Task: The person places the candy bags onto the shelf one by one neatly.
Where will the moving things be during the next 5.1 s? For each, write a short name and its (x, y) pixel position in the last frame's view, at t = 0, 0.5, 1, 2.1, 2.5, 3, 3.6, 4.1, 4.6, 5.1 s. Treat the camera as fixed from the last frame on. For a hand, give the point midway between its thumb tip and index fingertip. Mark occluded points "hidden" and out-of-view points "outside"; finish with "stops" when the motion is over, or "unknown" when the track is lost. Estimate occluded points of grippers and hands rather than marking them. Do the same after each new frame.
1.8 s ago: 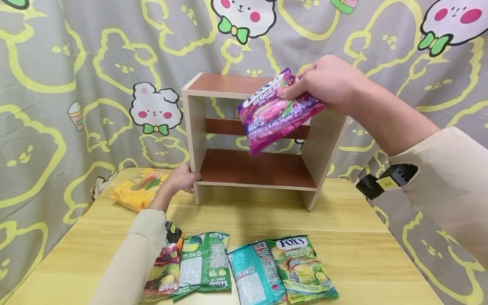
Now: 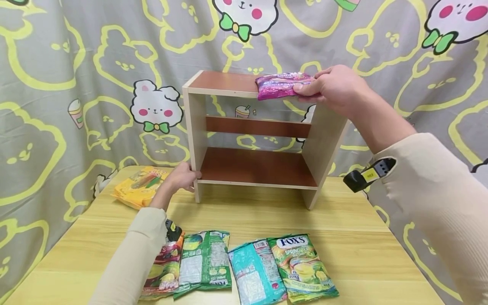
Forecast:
purple Fox's berries candy bag: (285, 86) (281, 84) (278, 83) (277, 82) (275, 82) (253, 80) (224, 78) (214, 77) stops
right hand: (296, 84) (300, 82) (294, 85) (279, 95) (274, 94) (249, 93) (219, 97) (208, 98) (216, 97) (222, 98)

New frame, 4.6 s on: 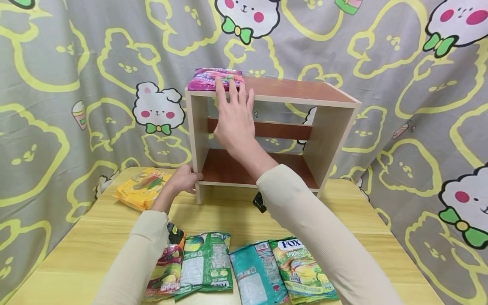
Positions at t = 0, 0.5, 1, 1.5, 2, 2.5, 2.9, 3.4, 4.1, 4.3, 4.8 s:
green and yellow Fox's candy bag: (302, 270) (302, 270) (302, 270) (302, 270) (302, 270) (302, 270) (302, 270) (307, 269) (309, 259) (308, 250) (310, 241)
right hand: (218, 100) (224, 100) (235, 125) (263, 163) (282, 187) (301, 212) (302, 231) (303, 246) (306, 237) (308, 232) (315, 225)

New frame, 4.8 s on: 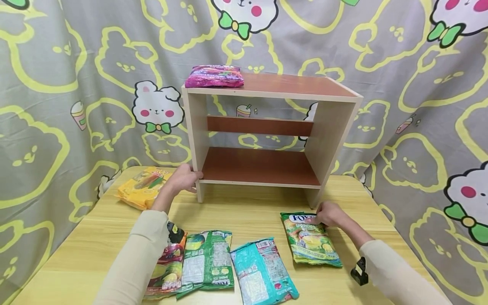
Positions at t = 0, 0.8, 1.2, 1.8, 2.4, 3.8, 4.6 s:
green and yellow Fox's candy bag: (310, 239) (310, 239) (310, 239) (310, 237) (309, 235) (303, 220) (289, 182)
right hand: (316, 222) (318, 232) (317, 233) (315, 230) (314, 223) (305, 209) (294, 172)

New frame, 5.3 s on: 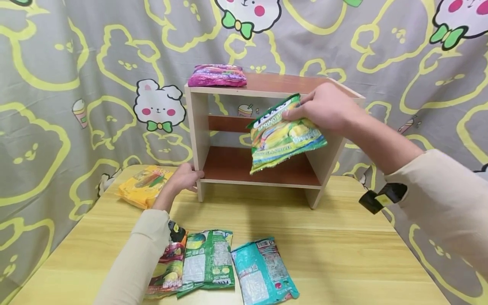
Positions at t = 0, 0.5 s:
green and yellow Fox's candy bag: (285, 134) (289, 85)
right hand: (287, 115) (298, 65)

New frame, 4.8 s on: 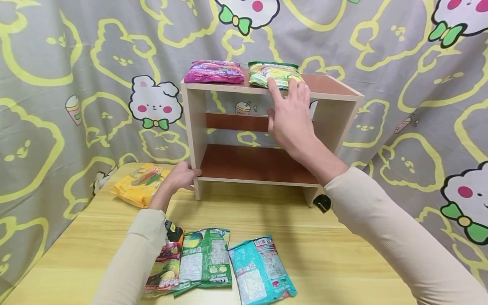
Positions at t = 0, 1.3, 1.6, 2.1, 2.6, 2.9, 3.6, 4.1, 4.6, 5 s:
right hand: (269, 92) (262, 88) (261, 88) (259, 90) (268, 89) (274, 88) (278, 102) (268, 146) (268, 182) (267, 204)

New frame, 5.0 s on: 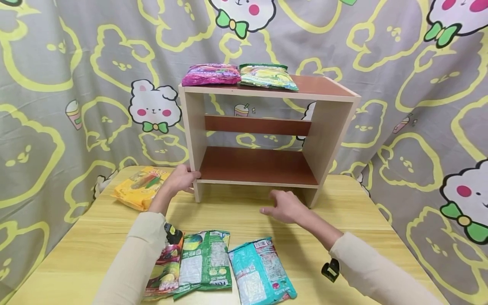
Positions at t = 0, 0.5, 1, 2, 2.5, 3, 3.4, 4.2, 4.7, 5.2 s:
teal candy bag: (261, 271) (261, 271) (261, 271) (277, 246) (283, 237) (283, 237) (282, 237) (287, 233) (286, 227) (286, 212)
right hand: (266, 205) (263, 234) (264, 252) (281, 228) (290, 222) (291, 226) (289, 232) (291, 226) (288, 218) (288, 205)

